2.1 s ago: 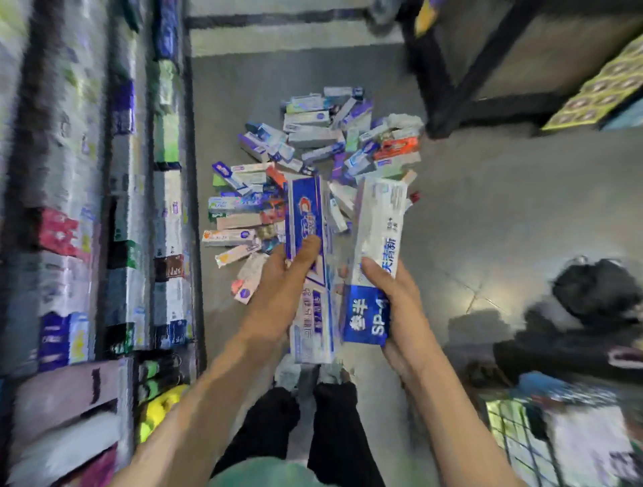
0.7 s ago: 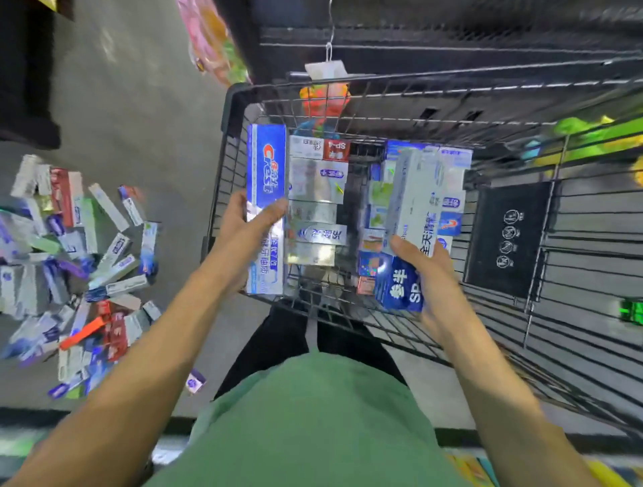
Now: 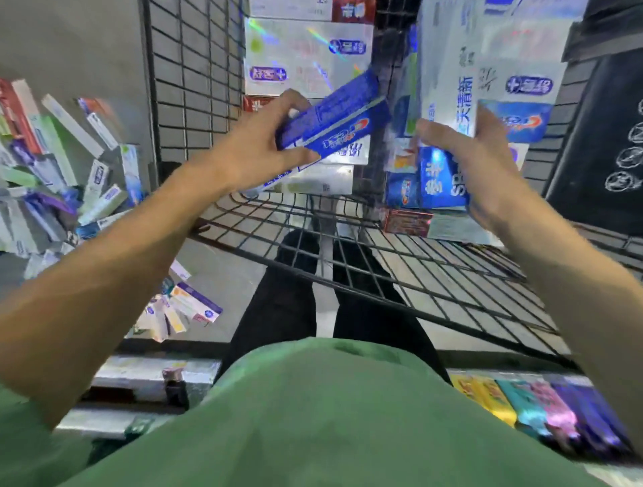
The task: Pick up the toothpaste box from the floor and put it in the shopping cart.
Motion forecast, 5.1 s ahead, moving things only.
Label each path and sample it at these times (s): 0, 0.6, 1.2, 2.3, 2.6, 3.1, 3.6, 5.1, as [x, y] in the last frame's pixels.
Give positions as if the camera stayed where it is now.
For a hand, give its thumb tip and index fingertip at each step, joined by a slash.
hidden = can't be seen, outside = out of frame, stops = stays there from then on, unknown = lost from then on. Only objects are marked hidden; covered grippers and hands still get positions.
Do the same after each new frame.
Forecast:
blue Crest toothpaste box: [306, 136] [318, 206] [313, 205] [299, 201] [296, 201] [296, 201] [296, 201] hidden
white and blue SP-4 toothpaste box: [448, 100] [407, 116] [397, 123] [384, 124] [362, 132] [307, 171] [295, 167] hidden
left hand: [319, 160]/[310, 126] [323, 213]/[328, 189] [290, 208]/[304, 185] [277, 199]/[295, 175] [276, 162]/[278, 137] [233, 151]/[215, 97] [230, 153]/[215, 103] [17, 467]/[11, 454]
right hand: [412, 127]/[424, 110] [380, 143]/[394, 128] [376, 148]/[390, 132] [365, 146]/[382, 131] [347, 158]/[368, 122] [295, 172]/[297, 147] [290, 162]/[297, 139] outside

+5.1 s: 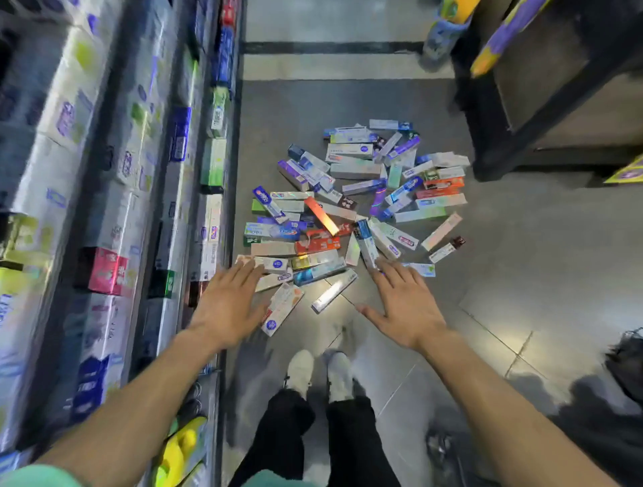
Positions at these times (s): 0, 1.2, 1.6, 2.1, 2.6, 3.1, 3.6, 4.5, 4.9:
white and dark red SP-4 toothpaste box: [276, 301] [276, 301] [279, 303] [277, 301] [273, 297] [273, 243] hidden hidden hidden
silver and green toothpaste box: [335, 291] [332, 291] [321, 297] [318, 306] [308, 293] [340, 240] outside hidden hidden
left hand: [271, 295]/[261, 261] [284, 306]/[276, 288] [282, 304]/[271, 289] [279, 296]/[274, 294] [276, 282]/[276, 284] [289, 225]/[281, 219] outside unknown
right hand: [359, 300]/[370, 264] [322, 303]/[321, 290] [312, 297]/[314, 288] [317, 288]/[311, 294] [301, 281]/[297, 282] [326, 240]/[332, 218] outside unknown

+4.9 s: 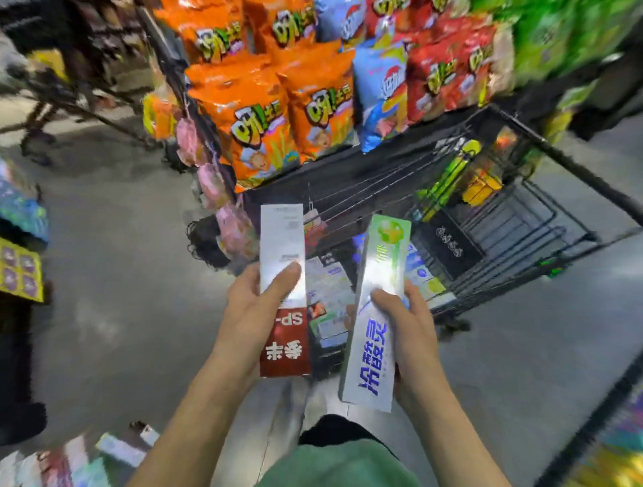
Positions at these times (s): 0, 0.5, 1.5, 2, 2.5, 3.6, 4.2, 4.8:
white and dark red SP-4 toothpaste box: [283, 289] [353, 266] [329, 274] [333, 274] [329, 291] [319, 302] stops
silver and green toothpaste box: [376, 311] [412, 299] [351, 287] [342, 289] [342, 292] [342, 274] hidden hidden
left hand: [297, 269]/[293, 266] [384, 268]/[364, 256] [338, 282]/[338, 263] [341, 277]/[340, 264] [336, 292]/[339, 279] [363, 255]/[371, 247] outside outside
right hand: [370, 297]/[374, 281] [402, 297]/[414, 292] [340, 287]/[357, 297] [339, 290]/[343, 309] [337, 294]/[357, 307] [373, 268]/[397, 281] outside outside

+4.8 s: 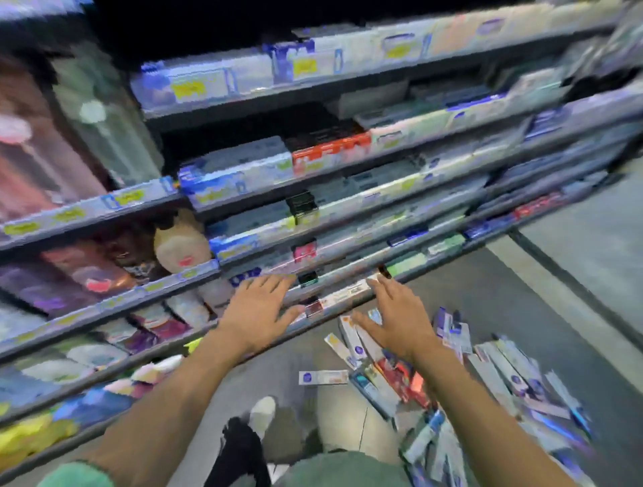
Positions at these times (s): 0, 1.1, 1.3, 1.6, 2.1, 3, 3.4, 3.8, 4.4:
white and orange toothpaste box with purple logo: [323, 378] [323, 378] [333, 377] [331, 374] [343, 371] outside outside outside hidden
white and metallic blue SP-1 toothpaste box: [372, 394] [372, 394] [372, 394] [372, 394] [369, 392] outside outside outside hidden
left hand: [301, 307]/[288, 287] [337, 378]/[336, 364] [336, 389]/[335, 370] [336, 382]/[330, 369] [362, 362]/[356, 358] outside outside unknown
right hand: [349, 306]/[371, 285] [358, 396]/[374, 394] [362, 398]/[378, 388] [367, 398]/[379, 390] [363, 391]/[369, 397] outside outside outside unknown

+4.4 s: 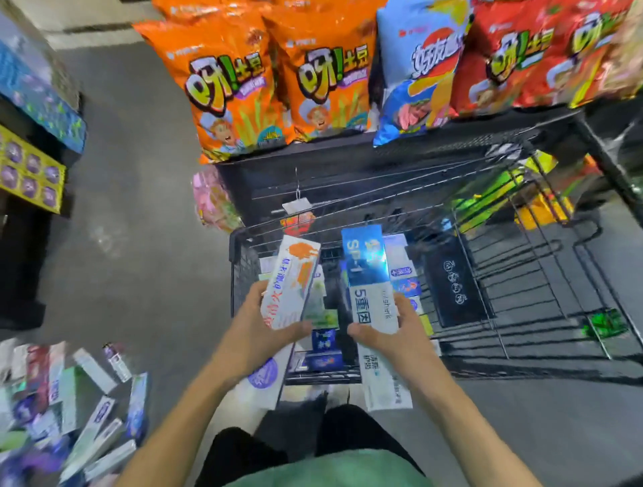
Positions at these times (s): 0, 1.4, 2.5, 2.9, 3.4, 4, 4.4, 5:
white and orange toothpaste box with purple logo: [281, 319] [296, 283] [289, 276] [289, 276] [289, 276] hidden hidden hidden
white and metallic blue SP-1 toothpaste box: [375, 316] [352, 278] [292, 265] [292, 262] [287, 258] hidden hidden hidden
left hand: [310, 328]/[286, 288] [299, 292]/[300, 272] [258, 266]/[244, 244] [257, 268]/[245, 245] [259, 263]/[246, 240] [68, 419]/[46, 406] outside outside
right hand: [349, 332]/[370, 301] [343, 285]/[353, 272] [294, 276]/[288, 253] [290, 270]/[286, 250] [294, 265]/[294, 252] [115, 374]/[112, 345] outside outside

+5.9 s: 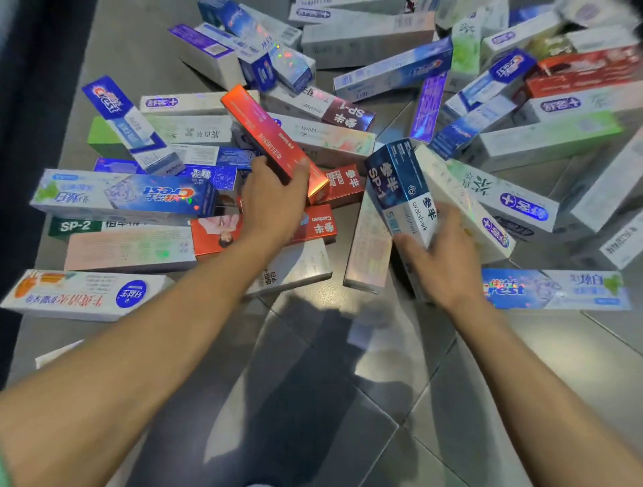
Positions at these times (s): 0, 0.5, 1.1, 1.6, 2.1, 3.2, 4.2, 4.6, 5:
red Canban toothpaste box: [274, 143] [279, 142] [347, 154] hidden hidden hidden hidden hidden hidden
white and metallic blue SP-1 toothpaste box: [410, 213] [394, 210] [432, 175] hidden hidden hidden hidden hidden hidden
left hand: [306, 156]/[282, 161] [299, 152]/[289, 147] [392, 139]/[382, 145] unknown
right hand: [400, 235]/[428, 211] [387, 212]/[394, 208] [434, 169]/[433, 159] unknown

